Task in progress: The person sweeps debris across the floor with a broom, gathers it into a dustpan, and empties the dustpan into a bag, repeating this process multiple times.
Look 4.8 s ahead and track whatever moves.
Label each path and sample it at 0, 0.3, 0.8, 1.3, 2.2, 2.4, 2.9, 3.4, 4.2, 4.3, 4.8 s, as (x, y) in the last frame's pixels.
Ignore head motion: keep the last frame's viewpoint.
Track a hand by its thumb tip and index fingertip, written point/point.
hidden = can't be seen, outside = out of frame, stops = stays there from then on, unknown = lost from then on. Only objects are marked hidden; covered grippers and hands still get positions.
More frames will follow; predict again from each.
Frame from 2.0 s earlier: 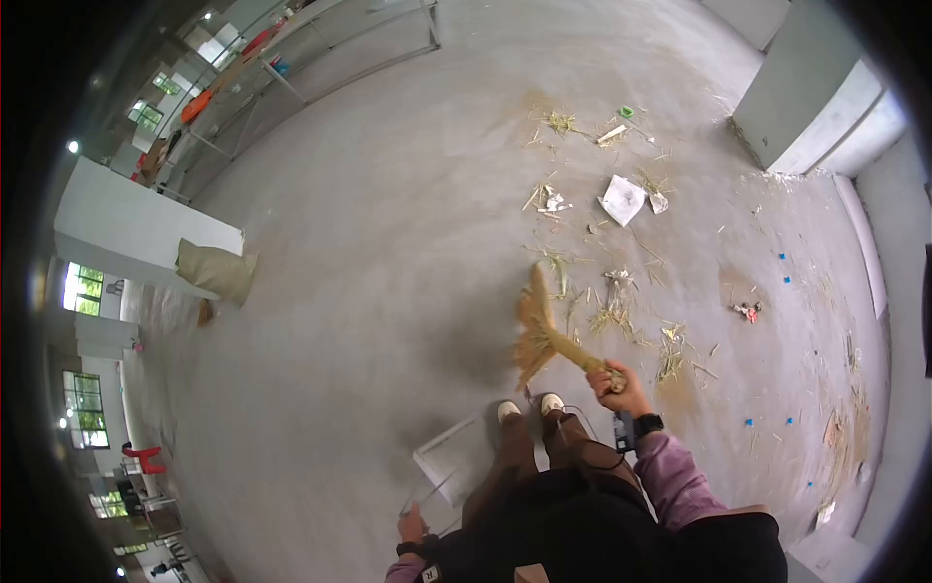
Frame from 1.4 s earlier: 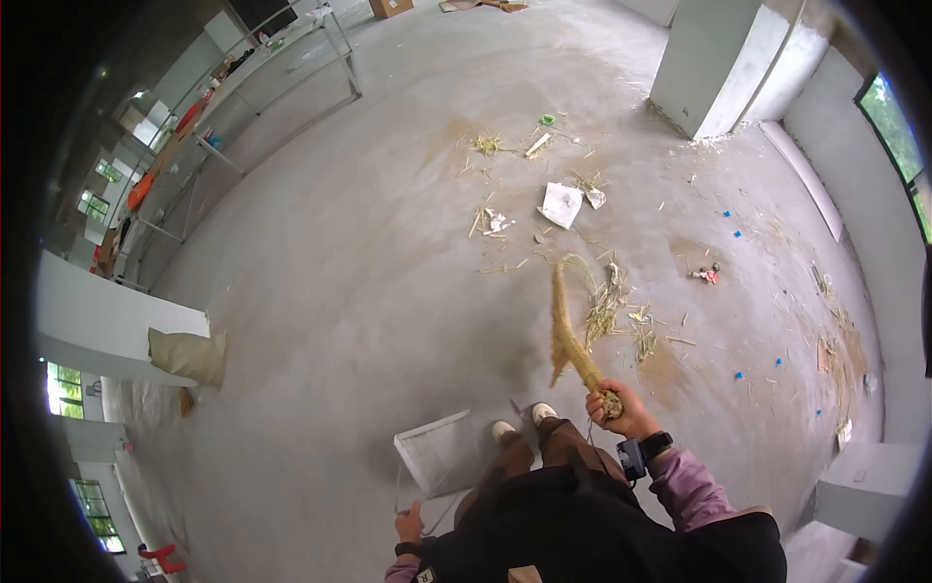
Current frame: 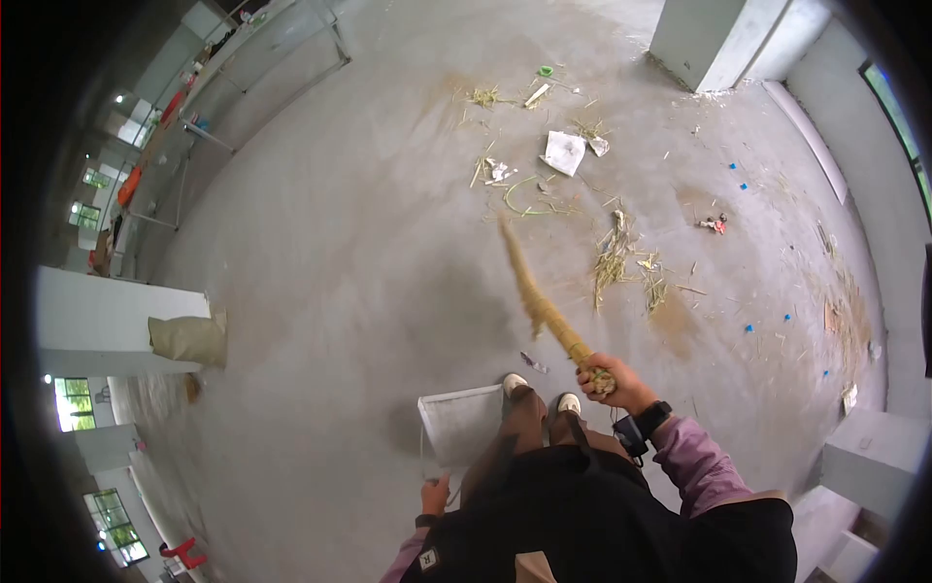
straw hand broom: (545, 312) (518, 353) (642, 311) (574, 355) (483, 296) (406, 309) (379, 280) (388, 234) (408, 158) (392, 161) (465, 171)
white dustpan with wire handle: (462, 423) (482, 432) (494, 451) (498, 450) (450, 418) (439, 409) (400, 380) (378, 333) (350, 267) (355, 265) (359, 270)
left hand: (446, 475)/(447, 489) (459, 484)/(458, 498) (483, 496)/(479, 507) (483, 500)/(479, 501) (444, 463)/(444, 468) (438, 456)/(438, 453) (388, 380)/(389, 385) unknown
right hand: (589, 361)/(583, 367) (574, 385)/(568, 391) (662, 351)/(658, 356) (623, 369)/(615, 375) (521, 338)/(521, 344) (457, 335)/(456, 339) (411, 257)/(410, 263) unknown

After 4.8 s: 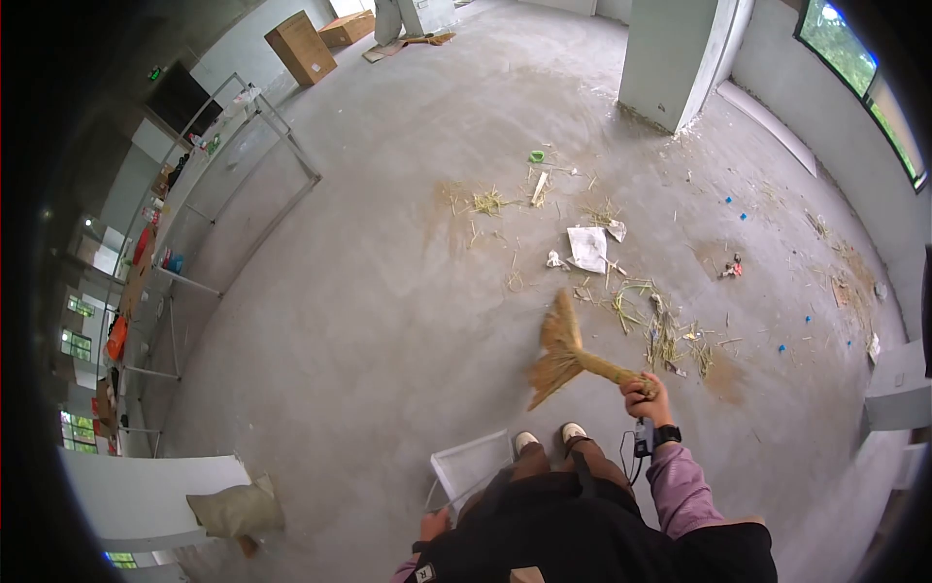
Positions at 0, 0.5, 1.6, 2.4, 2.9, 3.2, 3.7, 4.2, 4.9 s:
straw hand broom: (577, 357) (588, 355) (605, 343) (519, 276) (585, 281) (524, 278) (572, 301) (552, 272) (566, 269)
white dustpan with wire handle: (472, 468) (475, 455) (461, 447) (438, 398) (425, 376) (434, 370) (431, 379) (439, 365) (432, 366)
flat white square packet: (587, 248) (587, 248) (587, 248) (587, 248) (611, 203) (644, 252) stops
left hand: (446, 509)/(447, 520) (449, 505)/(447, 515) (438, 487)/(435, 495) (398, 446)/(400, 459) (392, 414)/(392, 427) (398, 403)/(394, 414) (397, 407)/(390, 413) (400, 398)/(395, 408) (400, 396)/(397, 408)
right hand: (644, 372)/(633, 377) (599, 386)/(597, 393) (611, 372)/(606, 376) (573, 294)/(564, 299) (596, 311)/(588, 317) (553, 315)/(544, 320) (624, 332)/(614, 333) (564, 304)/(559, 310) (622, 291)/(613, 296)

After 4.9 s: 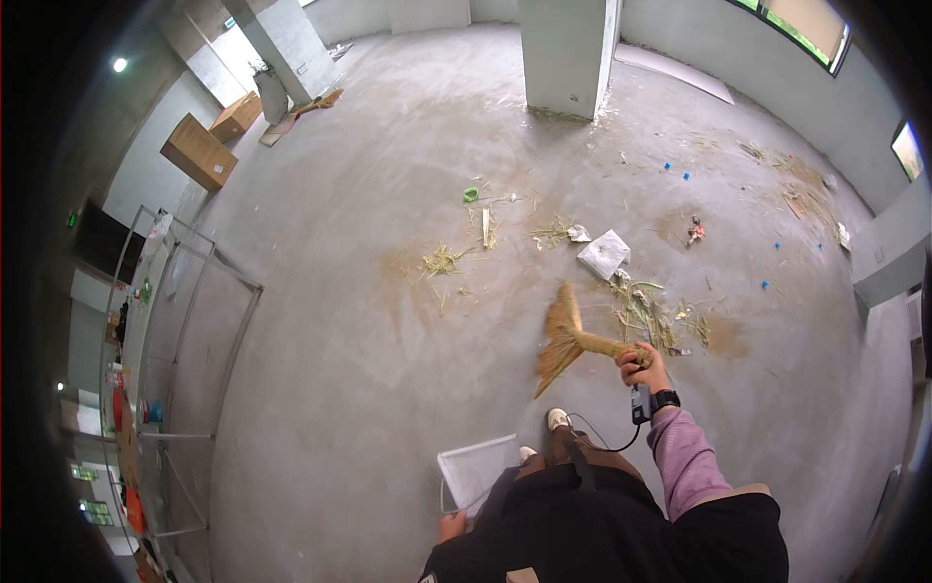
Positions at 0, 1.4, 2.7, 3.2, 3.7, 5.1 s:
straw hand broom: (577, 340) (627, 320) (693, 394) (736, 444) (746, 384) (786, 364)
white dustpan with wire handle: (478, 471) (492, 456) (519, 428) (534, 445) (590, 426) (627, 372)
pile of straw debris: (641, 310) (651, 309) (657, 316) (657, 316) (682, 317) (654, 308)
left hand: (463, 512)/(465, 521) (471, 500)/(468, 508) (478, 461)/(474, 471) (495, 466)/(486, 475) (543, 450)/(533, 462) (591, 380)/(583, 393)
right hand: (637, 342)/(631, 350) (655, 336)/(649, 342) (697, 444)/(692, 443) (712, 446)/(711, 449) (741, 414)/(737, 416) (778, 411)/(775, 414)

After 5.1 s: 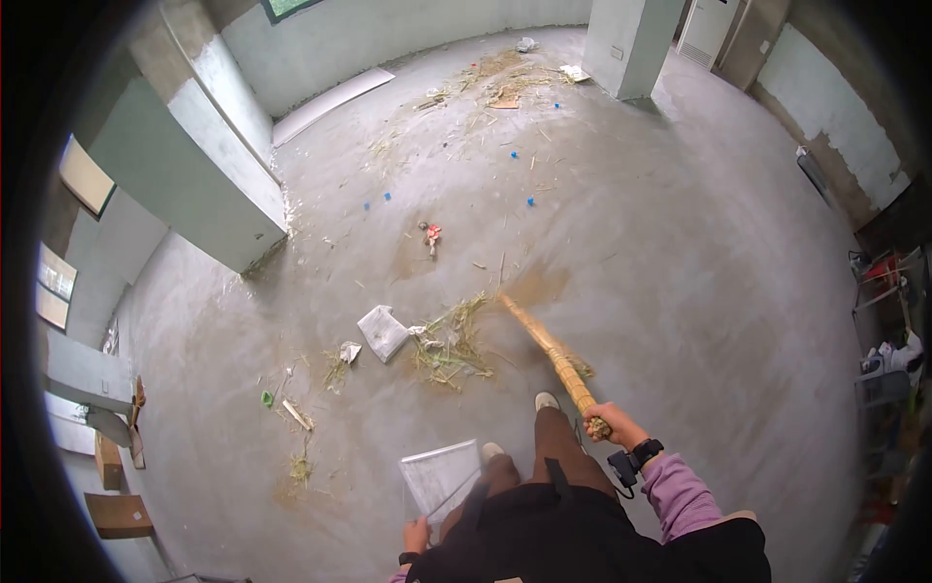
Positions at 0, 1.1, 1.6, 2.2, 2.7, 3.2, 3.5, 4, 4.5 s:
straw hand broom: (558, 359) (593, 293) (546, 314) (594, 295) (513, 328) (553, 304) (512, 326) (495, 322) (485, 347)
white dustpan with wire handle: (443, 478) (497, 439) (487, 444) (477, 451) (472, 460) (469, 457) (467, 454) (450, 451) (419, 441)
left hand: (421, 517)/(427, 527) (486, 494)/(491, 507) (475, 488)/(480, 499) (484, 490)/(484, 499) (471, 486)/(474, 493) (473, 484)/(469, 489) (467, 478)/(464, 485) (449, 476)/(448, 481) (432, 463)/(431, 471)
right hand: (587, 413)/(588, 416) (608, 355)/(610, 358) (616, 351)/(619, 357) (600, 329)/(602, 331) (576, 340)/(576, 343) (581, 332)/(583, 335) (552, 351)/(554, 350) (565, 366)/(564, 371) (513, 367)/(518, 370)

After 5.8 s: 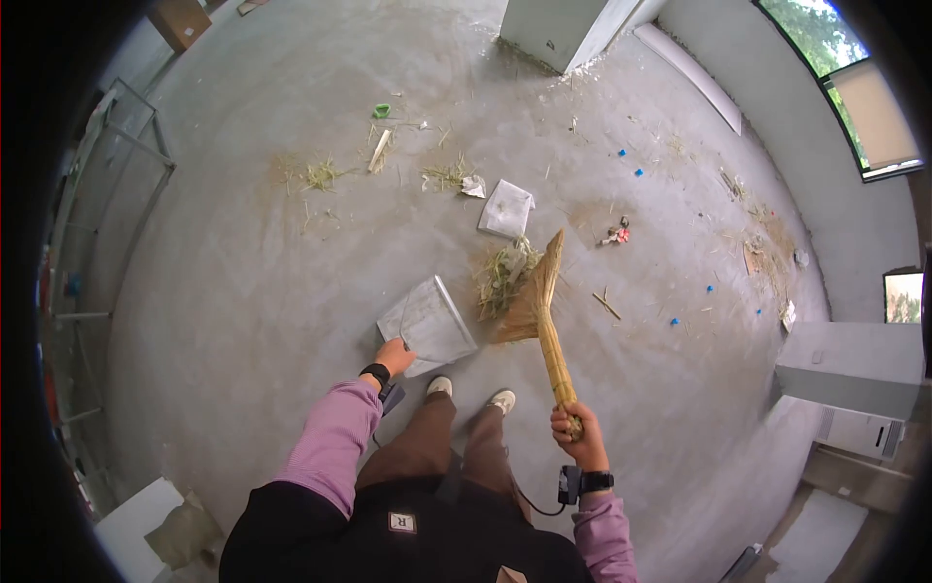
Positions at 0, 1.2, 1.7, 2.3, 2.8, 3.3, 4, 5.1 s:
straw hand broom: (543, 318) (572, 320) (527, 355) (551, 373) (576, 386) (501, 402) (525, 374) (504, 410)
white dustpan with wire handle: (427, 326) (444, 316) (435, 320) (438, 325) (436, 334) (431, 335) (427, 334) (416, 337)
pile of straw debris: (505, 275) (503, 276) (455, 297) (442, 325) (433, 333) (429, 331) (432, 334) (423, 337)
left hand: (413, 353)/(403, 350) (441, 345)/(429, 344) (440, 347)/(427, 345) (443, 356)/(431, 354) (440, 367)/(427, 365) (437, 366)/(424, 364) (423, 367)/(411, 360) (405, 364)/(400, 369)
right hand: (566, 406)/(561, 409) (579, 422)/(580, 417) (571, 455)/(581, 454) (600, 486)/(610, 462) (571, 473)/(581, 458) (558, 498)/(559, 473) (554, 472)/(562, 444) (581, 531)/(583, 505)

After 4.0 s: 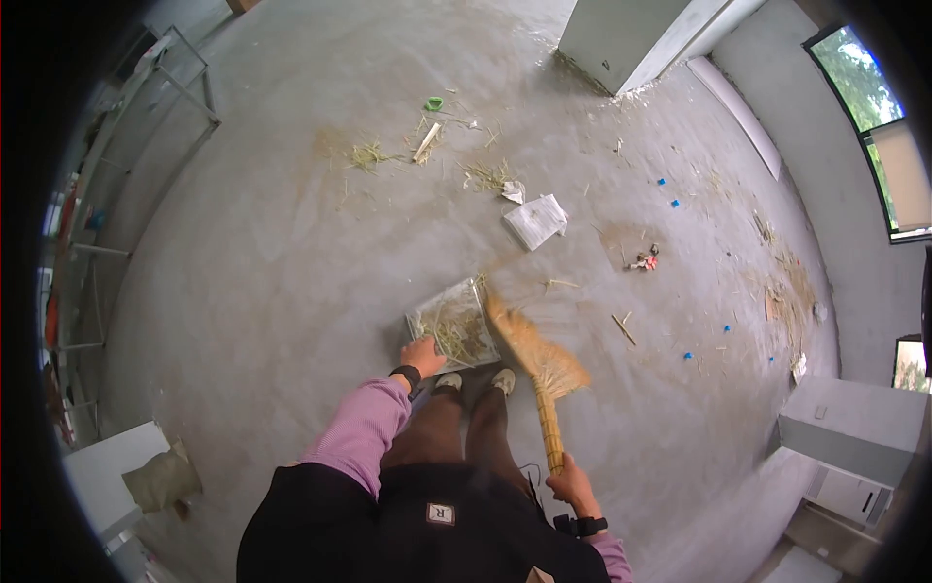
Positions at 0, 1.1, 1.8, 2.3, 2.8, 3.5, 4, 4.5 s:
straw hand broom: (542, 379) (515, 410) (572, 415) (499, 363) (408, 307) (548, 303) (490, 350) (568, 318)
white dustpan with wire handle: (451, 325) (440, 326) (410, 345) (379, 360) (367, 398) (398, 443) (419, 464) (415, 460)
pile of straw debris: (451, 329) (438, 340) (410, 351) (380, 364) (370, 404) (403, 445) (422, 467) (420, 461)
left hand: (442, 356)/(431, 348) (425, 351)/(418, 355) (386, 366)/(383, 375) (354, 398)/(353, 413) (342, 451)/(343, 459) (367, 510)/(375, 517) (395, 528)/(398, 534) (398, 531)/(401, 537)
right hand: (554, 480)/(566, 454) (571, 543)/(577, 518) (587, 527)/(602, 501) (552, 476)/(547, 464) (478, 381)/(476, 380) (591, 355)/(590, 358) (563, 394)/(560, 394) (600, 382)/(598, 379)

